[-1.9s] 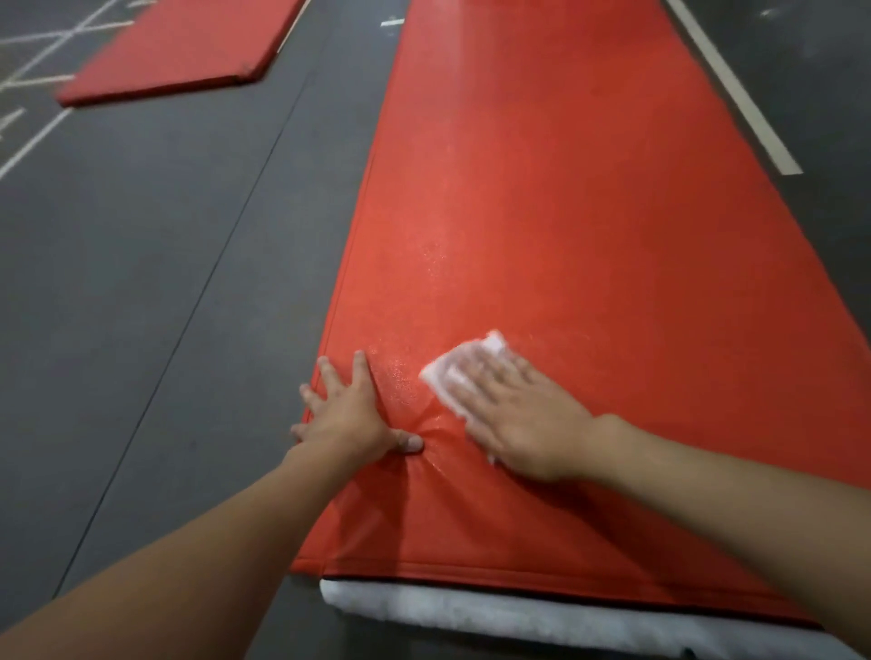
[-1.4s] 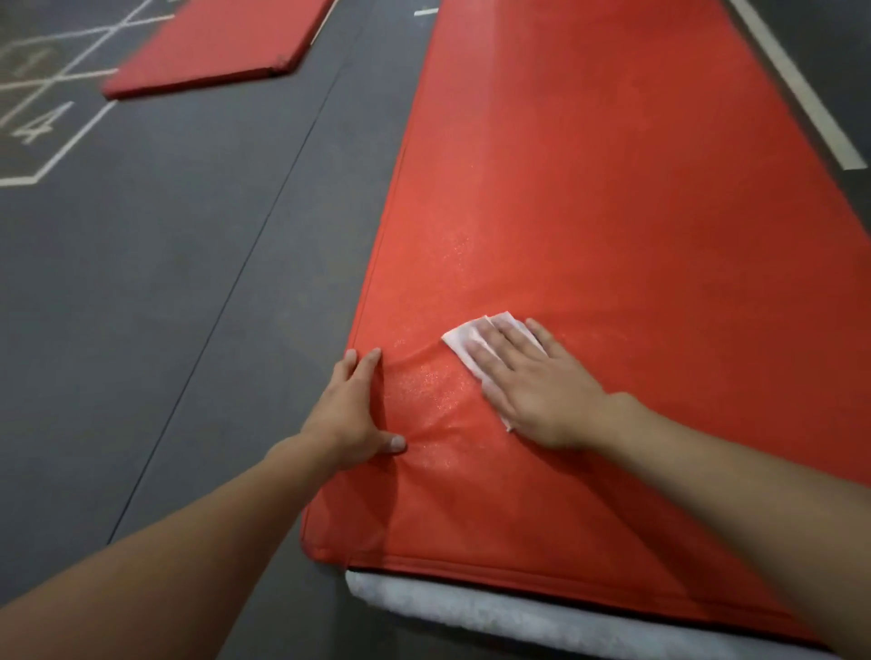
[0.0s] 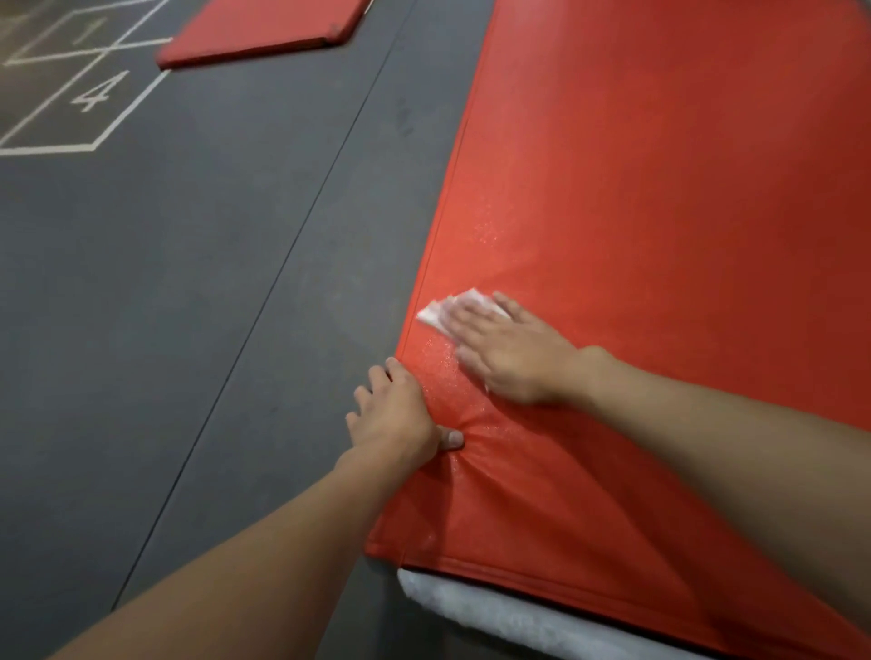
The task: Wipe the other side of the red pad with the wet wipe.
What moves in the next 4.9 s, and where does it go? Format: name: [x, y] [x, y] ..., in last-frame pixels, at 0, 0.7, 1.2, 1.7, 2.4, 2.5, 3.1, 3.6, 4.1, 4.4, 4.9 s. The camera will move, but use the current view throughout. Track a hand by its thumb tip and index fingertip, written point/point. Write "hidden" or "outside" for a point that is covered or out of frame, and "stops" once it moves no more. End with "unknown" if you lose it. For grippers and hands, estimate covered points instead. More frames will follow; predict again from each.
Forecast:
white wet wipe: [461, 316] [425, 321] [464, 303] [466, 337] [533, 315] [561, 305] [585, 307] [594, 346] [655, 324] [683, 323] [710, 342]
left hand: [464, 435]/[389, 359] [464, 438]/[390, 363] [465, 437]/[385, 348] [463, 439]/[419, 327] [490, 416]/[416, 331] [490, 416]/[417, 330] [490, 423]/[458, 319] [542, 425]/[488, 321] [611, 431]/[545, 325] [601, 445]/[573, 322] [667, 459]/[610, 329]
right hand: [456, 349]/[436, 305] [419, 357]/[400, 316] [462, 326]/[448, 283] [465, 379]/[443, 334] [531, 341]/[519, 292] [541, 333]/[540, 283] [574, 332]/[570, 283] [603, 382]/[576, 328] [637, 361]/[625, 307] [666, 359]/[656, 302] [714, 380]/[685, 321]

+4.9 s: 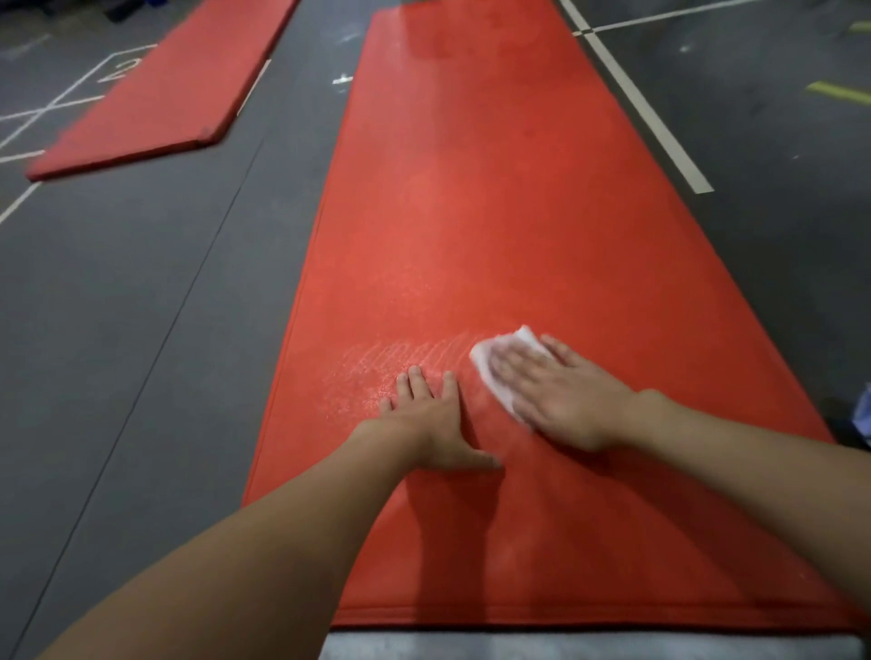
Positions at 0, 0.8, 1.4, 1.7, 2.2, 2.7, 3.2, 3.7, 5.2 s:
white wet wipe: [509, 363] [542, 386] [615, 370] [636, 372] [729, 343] [729, 354] [708, 296] [664, 314] [582, 328]
left hand: [493, 468]/[444, 366] [549, 464]/[473, 376] [527, 464]/[556, 379] [611, 481]/[559, 387] [633, 476]/[595, 380] [604, 454]/[608, 364] [593, 448]/[611, 349] [590, 446]/[585, 344] [514, 440]/[512, 343]
right hand: [514, 393]/[493, 349] [548, 433]/[526, 383] [606, 410]/[591, 359] [633, 415]/[614, 362] [714, 365]/[711, 320] [721, 389]/[703, 339] [681, 320]/[681, 281] [660, 343]/[639, 304] [569, 369]/[546, 325]

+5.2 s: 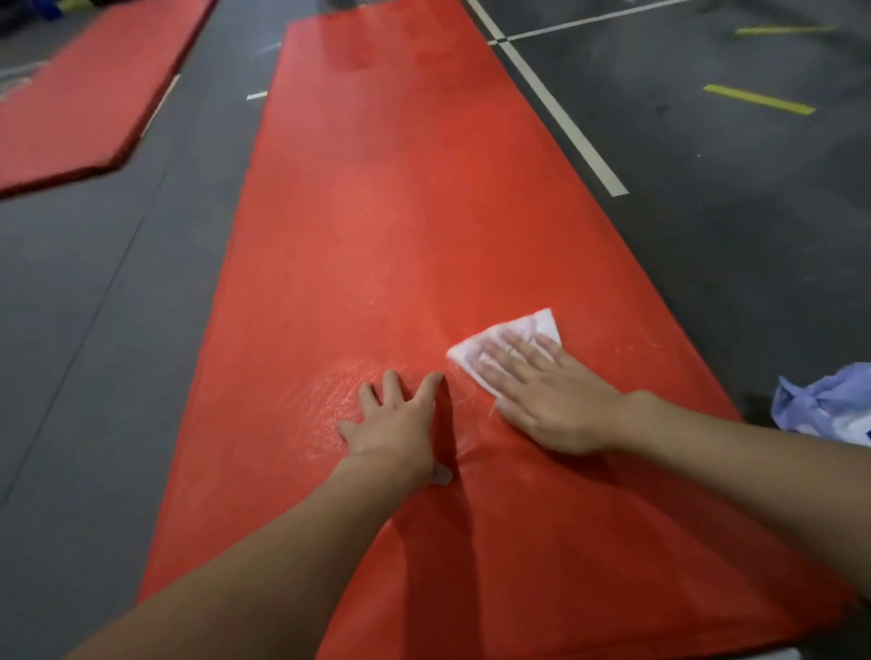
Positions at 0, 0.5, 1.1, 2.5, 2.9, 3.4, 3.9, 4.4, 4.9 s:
white wet wipe: [508, 348] [507, 324] [467, 331] [361, 380] [342, 365] [303, 391] [292, 360] [241, 367] [205, 379]
left hand: [449, 476]/[440, 370] [450, 478]/[375, 377] [392, 505]/[361, 381] [333, 496]/[268, 415] [300, 520]/[271, 413] [292, 520]/[228, 429] [292, 521]/[226, 428] [291, 518]/[213, 430] [291, 523]/[218, 431]
right hand: [497, 394]/[473, 347] [499, 351]/[481, 313] [462, 362]/[441, 325] [353, 431]/[328, 391] [338, 398]/[315, 368] [297, 439]/[274, 407] [273, 406]/[259, 368] [233, 400]/[211, 375] [199, 406]/[176, 391]

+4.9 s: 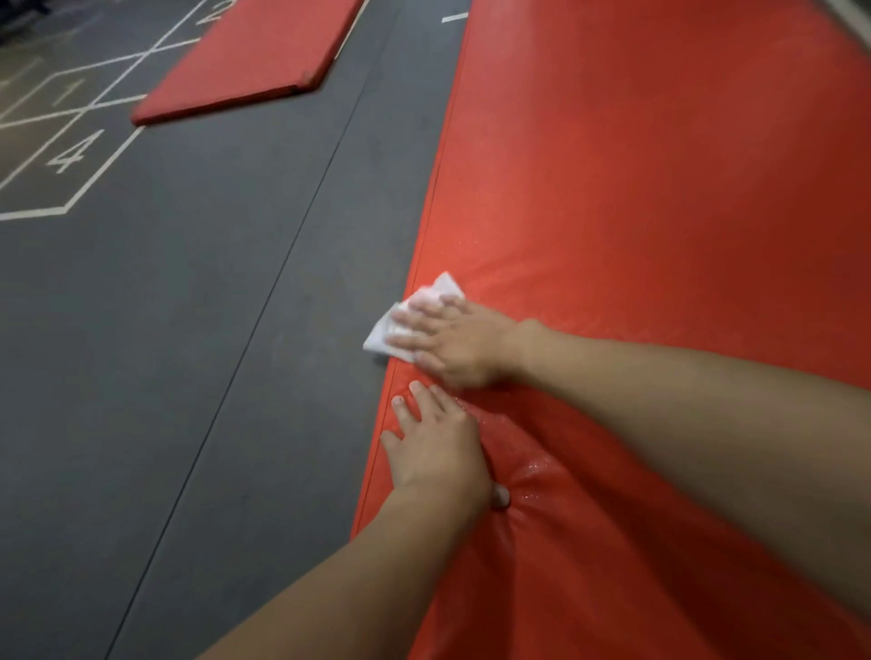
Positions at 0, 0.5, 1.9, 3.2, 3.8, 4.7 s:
white wet wipe: [416, 320] [460, 299] [568, 319] [684, 292] [746, 302] outside
left hand: [499, 499]/[428, 378] [528, 471]/[429, 378] [522, 475]/[483, 353] [655, 457]/[581, 338] [699, 456]/[635, 334] [761, 476]/[699, 340]
right hand: [411, 348]/[385, 326] [444, 341]/[421, 308] [570, 353]/[535, 315] [667, 329]/[640, 284] [730, 341]/[699, 294] [870, 375]/[823, 320]

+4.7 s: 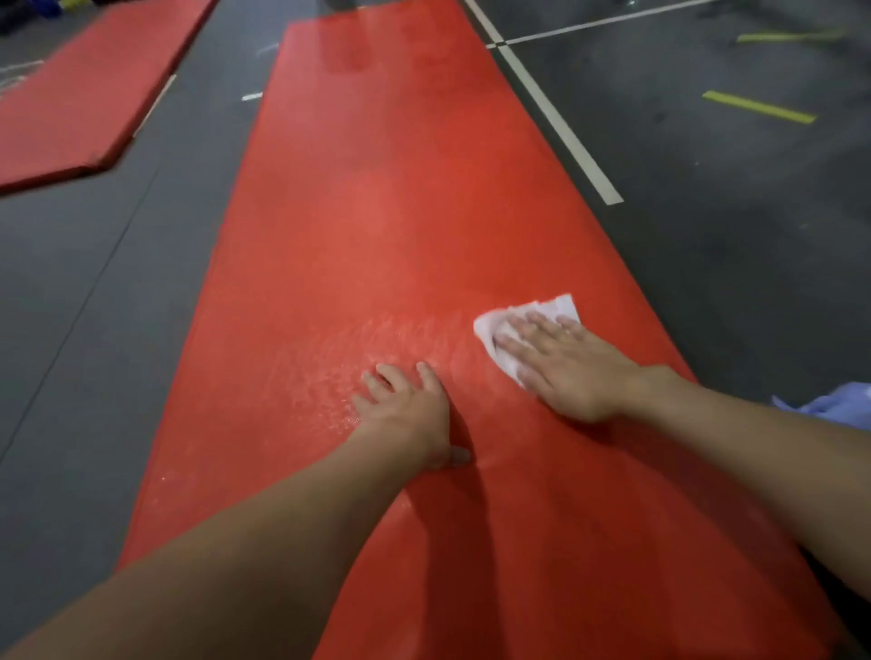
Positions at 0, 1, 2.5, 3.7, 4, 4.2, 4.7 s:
white wet wipe: [525, 332] [638, 320] outside [602, 279] [590, 251] [614, 281] [603, 284]
left hand: [466, 458]/[419, 359] [507, 435]/[483, 364] outside [508, 218]/[549, 216] stops
right hand: [519, 363]/[497, 326] [612, 341]/[626, 304] unknown

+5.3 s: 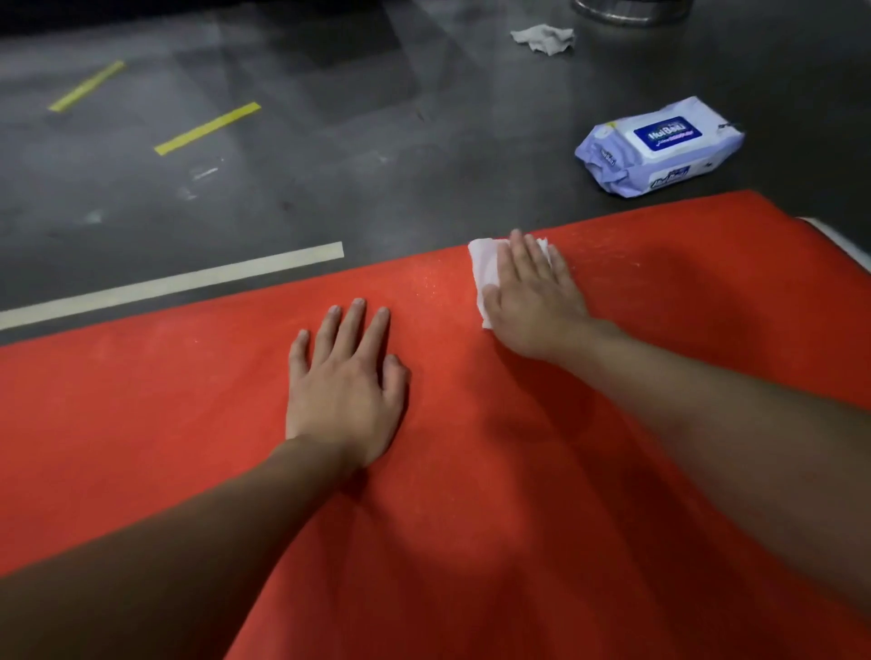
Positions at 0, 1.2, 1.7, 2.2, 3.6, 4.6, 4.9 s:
white wet wipe: [505, 275] [512, 303] [496, 351] [531, 344] [583, 432] [606, 567] [643, 611]
left hand: [392, 354]/[380, 305] [393, 355]/[381, 303] [443, 409]/[419, 344] [480, 499]/[425, 382] outside/[453, 470] outside/[495, 547] outside/[501, 586]
right hand: [495, 283]/[511, 241] [496, 330]/[474, 293] [478, 389]/[473, 332] [526, 368]/[527, 315] [562, 465]/[568, 393] [596, 649]/[577, 531] outside/[611, 575]

